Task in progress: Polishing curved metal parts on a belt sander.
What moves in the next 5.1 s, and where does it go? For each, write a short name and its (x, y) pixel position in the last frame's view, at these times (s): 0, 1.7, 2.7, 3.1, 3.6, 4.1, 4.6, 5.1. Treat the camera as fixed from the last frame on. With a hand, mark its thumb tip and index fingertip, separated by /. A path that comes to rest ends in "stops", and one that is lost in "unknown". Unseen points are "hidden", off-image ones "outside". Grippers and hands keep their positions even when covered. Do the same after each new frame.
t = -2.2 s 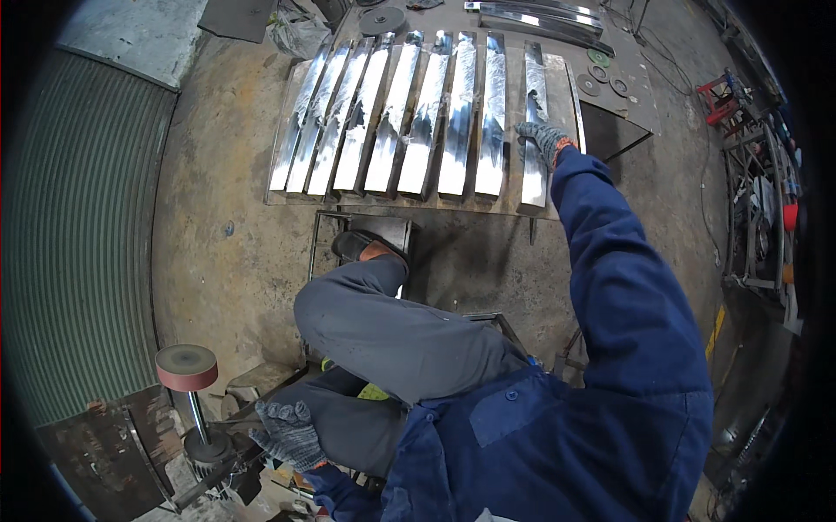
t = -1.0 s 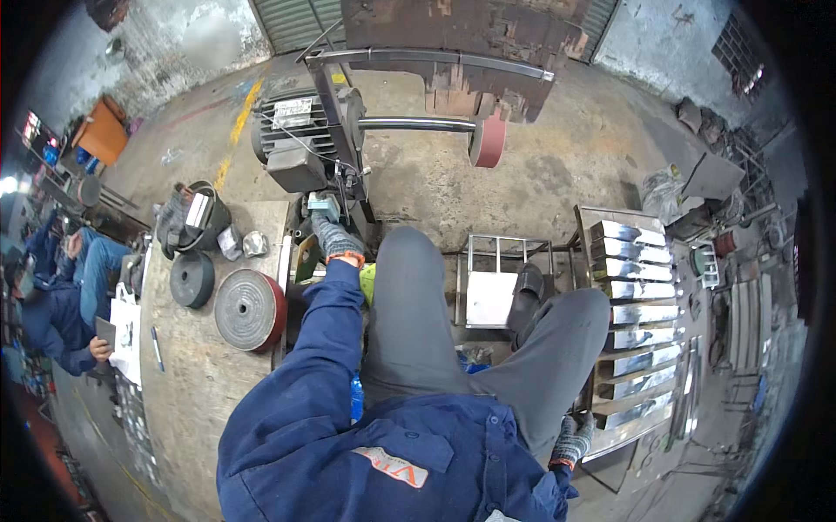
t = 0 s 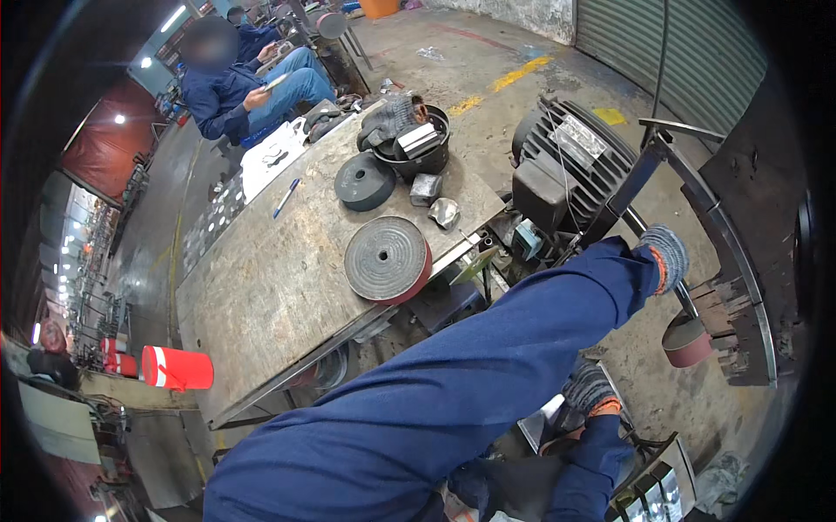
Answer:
narrow red sanding wheel: (687, 342) (687, 342) (687, 342) (687, 342) (687, 342) (687, 342) (685, 346) (707, 355)
metal wrench: hidden hidden hidden (589, 313) (595, 253) (597, 262) (606, 266) (626, 268)
left hand: (668, 275)/(667, 265) (666, 301)/(681, 288) (553, 243)/(553, 238) (567, 344)/(585, 313) (571, 301)/(582, 288) (577, 303)/(586, 290) (590, 309)/(588, 299) (615, 319)/(608, 302)
right hand: (556, 385)/(561, 366) (642, 372)/(681, 374) (638, 354)/(686, 350) (640, 352)/(689, 354) (640, 349)/(671, 344) (665, 341)/(658, 321) (694, 322)/(690, 308) (720, 351)/(730, 346)

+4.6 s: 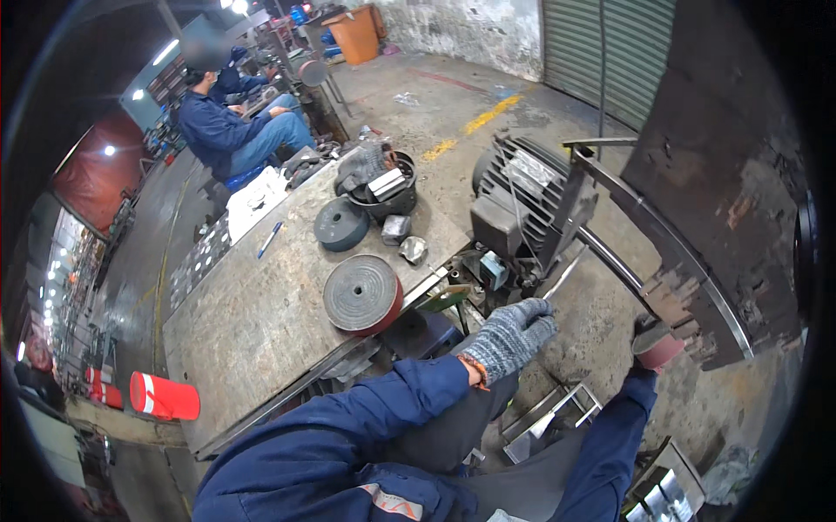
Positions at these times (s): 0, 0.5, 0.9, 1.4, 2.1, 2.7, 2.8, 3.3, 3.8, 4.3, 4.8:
narrow red sanding wheel: (657, 346) (683, 351) (662, 343) (665, 338) (669, 452) (482, 352) (461, 360) (433, 341) (417, 330) stops
metal wrench: (562, 281) (579, 279) (561, 275) (556, 287) (478, 266) hidden hidden hidden hidden hidden hidden
left hand: (549, 322)/(548, 314) (573, 327)/(567, 314) (556, 321)/(548, 306) (539, 307)/(547, 302) (506, 239)/(517, 239) (449, 374)/(458, 333) (442, 380)/(451, 345) (404, 334)/(399, 329) (417, 355)/(407, 341) (433, 366)/(425, 361) (446, 339)/(441, 345)
right hand: (669, 324)/(662, 311) (700, 345)/(710, 339) (695, 338)/(683, 321) (664, 337)/(665, 322) (690, 413)/(681, 405) (520, 388)/(546, 340) (525, 387)/(545, 344) (546, 385)/(564, 356) (554, 376)/(566, 362) (553, 375)/(567, 359) (554, 363)/(557, 343)

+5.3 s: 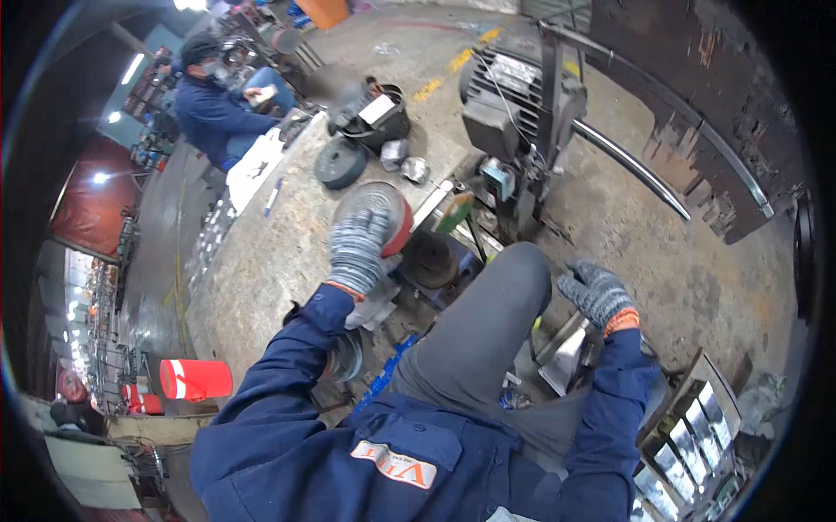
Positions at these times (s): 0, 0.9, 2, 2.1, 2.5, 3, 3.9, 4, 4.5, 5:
wide red sanding wheel: (375, 218) (635, 255) (656, 235) (690, 268) (675, 260) (672, 253) (656, 233) (699, 248) (658, 227) (662, 230)
left hand: (395, 255)/(380, 210) (621, 232)/(623, 189) (641, 192)/(635, 176) (652, 199)/(647, 180) (648, 193)/(643, 170) (641, 173)/(636, 153) (647, 179)/(645, 158) (694, 200)/(695, 176) (526, 197)/(524, 178) (516, 163)/(516, 171)
right hand: (566, 283)/(576, 264) (647, 266)/(656, 253) (684, 278)/(687, 272) (683, 280)/(687, 273) (698, 250)/(710, 239) (669, 256)/(675, 248) (655, 236)/(656, 226) (699, 268)/(701, 252) (665, 247)/(670, 231) (683, 242)/(668, 229)

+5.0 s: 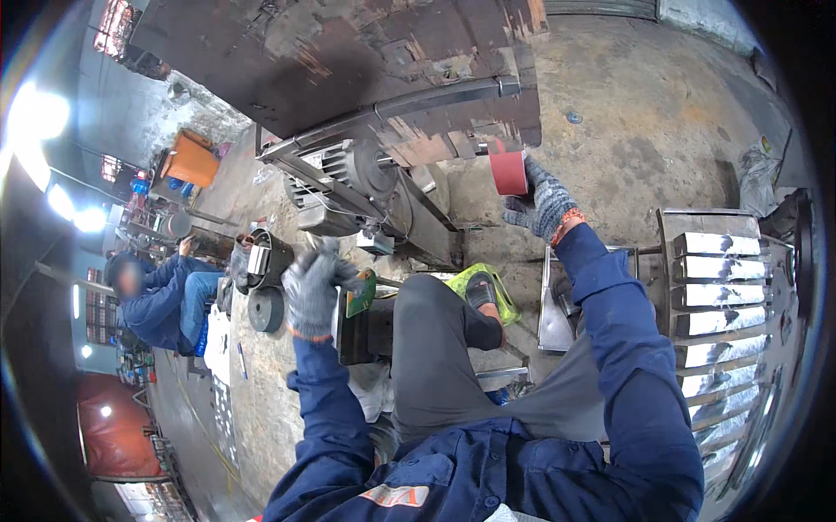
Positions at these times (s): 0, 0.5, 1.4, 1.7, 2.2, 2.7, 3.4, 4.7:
wide red sanding wheel: (508, 171) (506, 175) (529, 179) (526, 170) (505, 162) stops
metal wrench: (317, 248) (379, 206) (411, 213) (403, 216) (284, 287) hidden hidden hidden
left hand: (327, 250)/(340, 250) (385, 248)/(386, 234) (435, 255)/(429, 247) (427, 260)/(424, 243) (306, 251)/(304, 234) (363, 266)/(376, 259) (434, 216)/(453, 205) (433, 221)/(455, 209)
right hand: (534, 162)/(516, 163) (515, 170)/(506, 167) (535, 170)/(523, 168) (537, 168)/(514, 174) (560, 268)/(548, 273) (516, 344)/(506, 336) (424, 429)/(420, 402) (417, 429)/(411, 407)

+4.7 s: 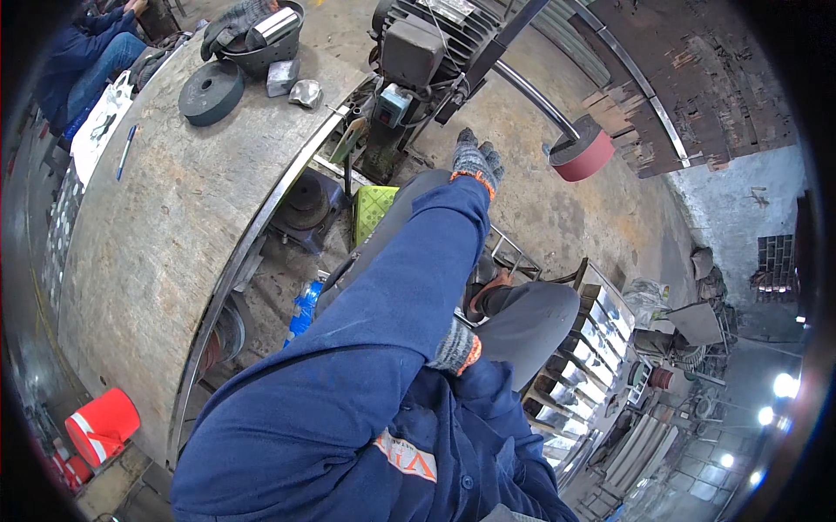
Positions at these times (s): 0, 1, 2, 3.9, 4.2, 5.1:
grey knit glove with orange cuff: hidden hidden hidden (474, 284) (494, 200) (251, 140)
grey knit glove with orange cuff: hidden hidden hidden (510, 271) (544, 271) (515, 394)
left hand: (464, 133)/(478, 139) (505, 246)/(503, 239) (502, 247)/(500, 239) (483, 312)/(483, 302) (470, 241)/(500, 227) (416, 386)/(390, 350)
right hand: (387, 331)/(378, 300) (518, 258)/(520, 250) (511, 256)/(514, 249) (502, 244)/(497, 235) (525, 240)/(529, 216) (554, 418)/(529, 388)

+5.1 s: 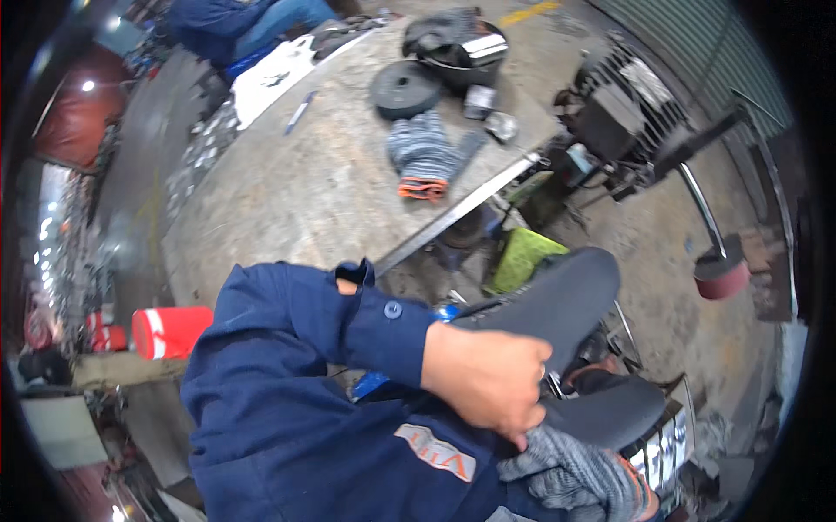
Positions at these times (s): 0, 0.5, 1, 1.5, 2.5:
narrow red sanding wheel: hidden hidden hidden (445, 223) (542, 271)
grey knit glove with orange cuff: (577, 472) (370, 154) (331, 211) stops
left hand: (508, 441)/(502, 403) (417, 204)/(382, 176) (456, 253)/(463, 269) (431, 238)/(437, 243) (494, 257)/(508, 276)
right hand: (593, 504)/(589, 471) (615, 397)/(653, 395) (624, 431)/(655, 429) (622, 447)/(652, 449) (599, 420)/(639, 414)

